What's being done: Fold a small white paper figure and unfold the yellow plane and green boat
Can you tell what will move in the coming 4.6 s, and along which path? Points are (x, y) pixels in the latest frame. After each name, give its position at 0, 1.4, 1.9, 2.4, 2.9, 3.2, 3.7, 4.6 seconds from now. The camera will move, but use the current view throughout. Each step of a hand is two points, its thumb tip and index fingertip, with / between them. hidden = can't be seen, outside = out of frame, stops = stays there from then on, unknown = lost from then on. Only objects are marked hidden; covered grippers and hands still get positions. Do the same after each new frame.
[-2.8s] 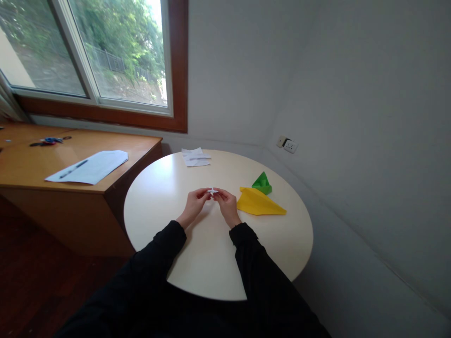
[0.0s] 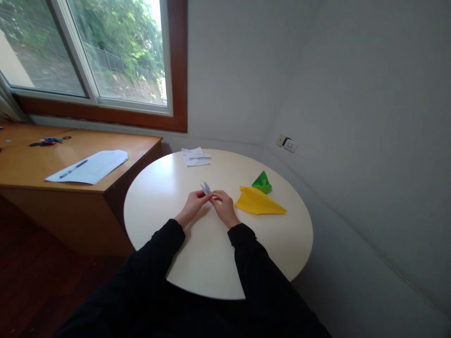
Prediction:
small white origami figure: (206, 191) (206, 192) (205, 191) (207, 190) (208, 193) (210, 191) (213, 195) (213, 199)
left hand: (215, 194)/(214, 195) (214, 195)/(214, 192) (214, 195)/(213, 190) (213, 194)/(211, 195) (213, 195)/(207, 188) (212, 196)/(209, 186) (209, 191)/(208, 189) (213, 192)/(210, 196)
right hand: (209, 197)/(208, 195) (213, 196)/(209, 195) (213, 196)/(208, 195) (214, 194)/(212, 192) (214, 195)/(213, 189) (213, 197)/(212, 189) (215, 199)/(212, 199) (220, 199)/(214, 200)

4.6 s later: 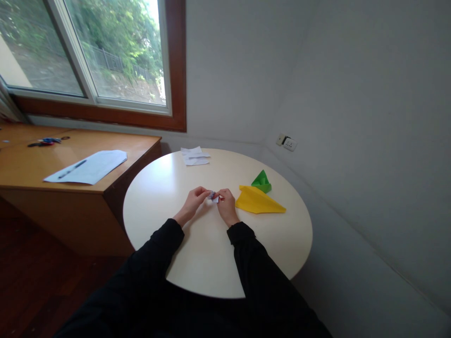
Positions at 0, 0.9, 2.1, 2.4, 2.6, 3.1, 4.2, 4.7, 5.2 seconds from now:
left hand: (212, 192)/(209, 195) (214, 198)/(211, 201) (199, 187)/(198, 188) (200, 187)/(197, 189) (198, 187)/(196, 189) (198, 188)/(198, 186) (200, 190)/(204, 188) stops
right hand: (219, 199)/(213, 199) (221, 198)/(215, 197) (212, 198)/(214, 200) (211, 199)/(212, 201) (215, 199)/(210, 202) (211, 192)/(215, 199) stops

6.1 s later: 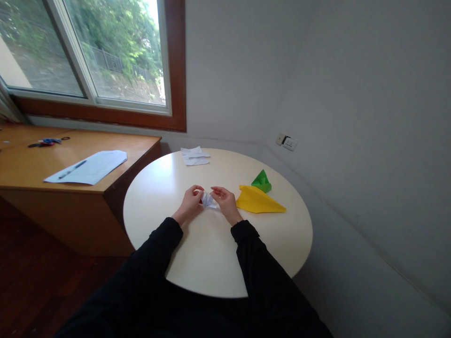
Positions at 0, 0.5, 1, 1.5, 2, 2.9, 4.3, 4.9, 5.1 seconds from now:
small white origami figure: (209, 200) (206, 199) (206, 195) (273, 180) (283, 194) stops
left hand: (205, 193)/(204, 191) (205, 191)/(203, 190) (201, 188)/(201, 188) (200, 189)/(201, 187) (201, 189)/(201, 187) (195, 189)/(198, 186) (207, 208)/(205, 197) (205, 206)/(205, 198) (203, 204)/(204, 199)
right hand: (211, 193)/(211, 189) (207, 196)/(207, 194) (209, 195)/(208, 190) (277, 183)/(273, 175) (286, 198)/(281, 191) (253, 188)/(253, 176) unknown

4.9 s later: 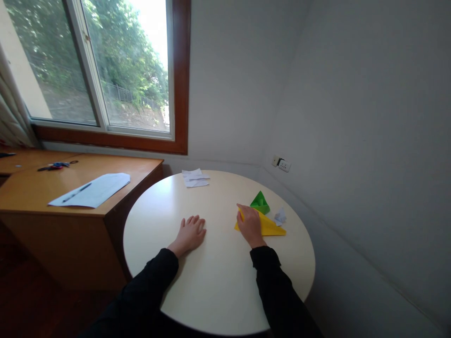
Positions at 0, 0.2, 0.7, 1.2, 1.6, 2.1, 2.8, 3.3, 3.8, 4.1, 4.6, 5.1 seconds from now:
yellow paper plane: (266, 225) (266, 225) (248, 224) (232, 210) (224, 211) (212, 205) (216, 205) (221, 210) (218, 212) (218, 213) (213, 208) (219, 212)
left hand: (204, 229)/(205, 222) (202, 228)/(204, 222) (200, 225)/(203, 223) (220, 216)/(221, 211) (222, 220)/(217, 212) (211, 213)/(200, 205) (214, 220)/(209, 208) (213, 218)/(206, 202) (199, 207)/(203, 210) (196, 206)/(203, 207) (189, 205)/(196, 204) unknown
right hand: (240, 213)/(236, 205) (249, 215)/(250, 205) (250, 217)/(246, 211) (241, 204)/(233, 200) (236, 208)/(229, 203) (221, 215)/(237, 203) (218, 218)/(217, 211) (224, 214)/(221, 215) (224, 214)/(221, 214) (221, 215)/(218, 215) (213, 224)/(206, 218) (199, 234)/(200, 218)

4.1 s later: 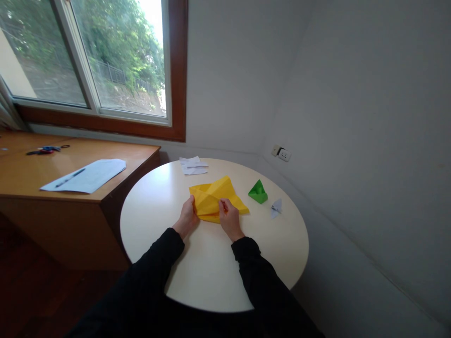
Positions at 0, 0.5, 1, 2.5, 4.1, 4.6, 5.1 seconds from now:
yellow paper plane: (217, 198) (212, 193) (219, 196) (215, 184) (190, 186) (203, 193) (213, 189)
right hand: (220, 202)/(216, 202) (211, 210)/(204, 204) (197, 220)/(198, 205) (203, 214)/(210, 198) (202, 223)/(199, 220) (201, 222)/(195, 211) (207, 220)/(202, 207)

